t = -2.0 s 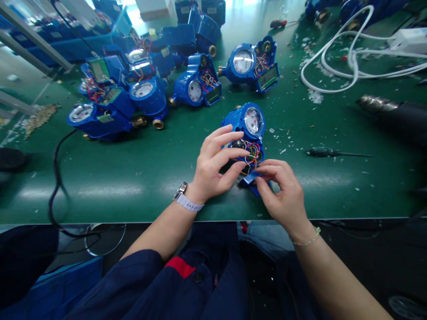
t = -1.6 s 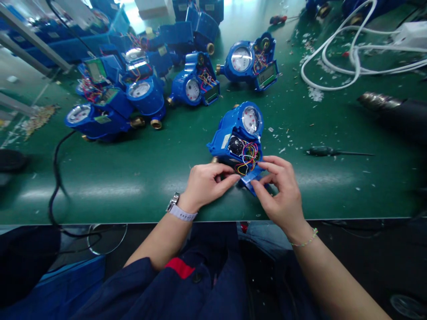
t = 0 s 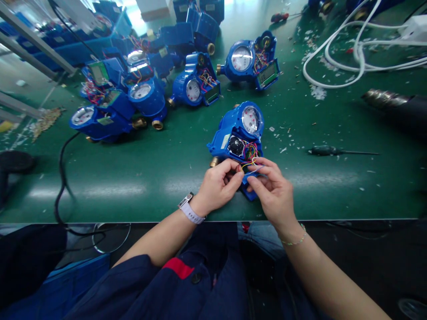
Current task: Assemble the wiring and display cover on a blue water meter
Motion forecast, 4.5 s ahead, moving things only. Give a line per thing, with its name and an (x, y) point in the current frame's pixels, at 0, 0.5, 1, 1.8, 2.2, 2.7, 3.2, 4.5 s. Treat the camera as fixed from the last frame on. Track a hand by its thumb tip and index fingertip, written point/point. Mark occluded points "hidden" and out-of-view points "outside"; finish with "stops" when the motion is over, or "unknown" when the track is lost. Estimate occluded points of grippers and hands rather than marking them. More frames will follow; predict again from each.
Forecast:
left hand: (243, 173)/(241, 176) (241, 163)/(243, 176) (251, 185)/(244, 173) (239, 181)/(250, 180) (242, 183)/(244, 173) (242, 183)/(247, 177) (245, 185)/(246, 181) (253, 178)/(249, 180)
right hand: (249, 177)/(249, 173) (253, 173)/(252, 183) (257, 176)/(250, 177) (255, 178)/(258, 178) (256, 177)/(258, 177) (255, 177)/(257, 173) (255, 178)/(256, 173) (250, 181)/(248, 173)

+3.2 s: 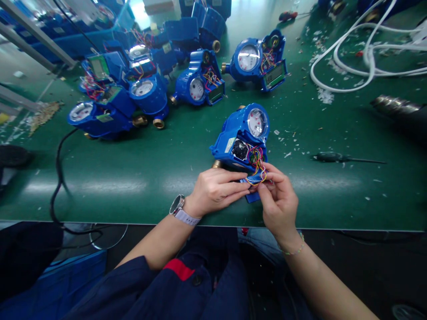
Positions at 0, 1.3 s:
left hand: (248, 191)/(250, 187) (257, 185)/(253, 186)

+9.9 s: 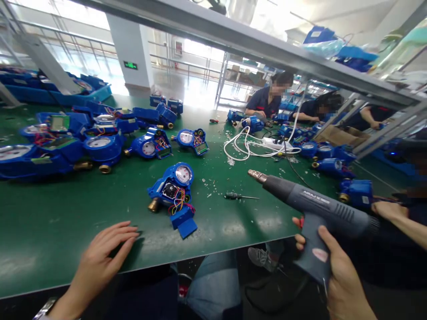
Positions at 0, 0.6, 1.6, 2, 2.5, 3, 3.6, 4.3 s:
dark grey heat gun: (319, 212) hidden (228, 173) stops
left hand: (133, 244)/(137, 236) (159, 234)/(159, 221) (174, 221)/(175, 220) (171, 220)/(174, 217) stops

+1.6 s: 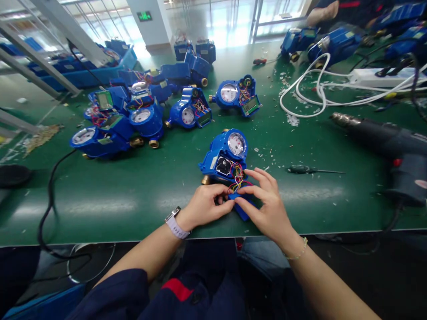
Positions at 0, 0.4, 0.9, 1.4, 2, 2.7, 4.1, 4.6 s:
right hand: (238, 197)/(238, 194) (235, 191)/(236, 193) (241, 190)/(240, 192) (250, 190)/(248, 193) (239, 189)/(238, 192) (236, 192)/(236, 188) (236, 191)/(237, 193) (237, 188)/(237, 192)

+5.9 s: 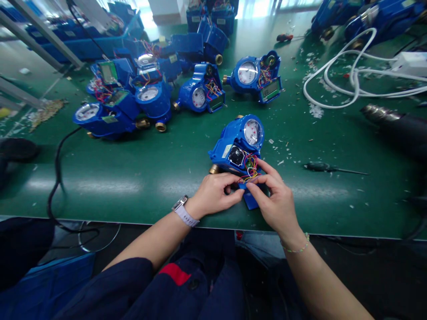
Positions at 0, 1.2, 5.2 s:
blue plastic display cover: (250, 196) (253, 198) (245, 204)
left hand: (243, 191)/(244, 185) (242, 190)/(244, 189) (250, 207)/(244, 198)
right hand: (250, 183)/(250, 186) (260, 194)/(258, 188) unknown

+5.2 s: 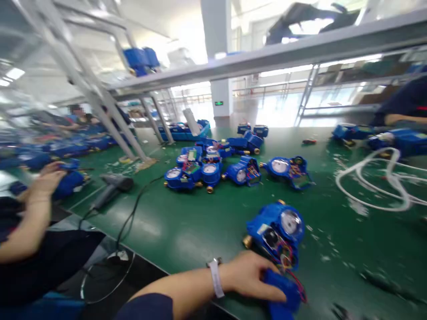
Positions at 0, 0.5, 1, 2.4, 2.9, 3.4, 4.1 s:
blue plastic display cover: (283, 295) (286, 298) (290, 301) (288, 300) stops
blue-handled cutting pliers: hidden hidden (368, 313) (320, 271) (325, 278) (327, 285) (314, 300)

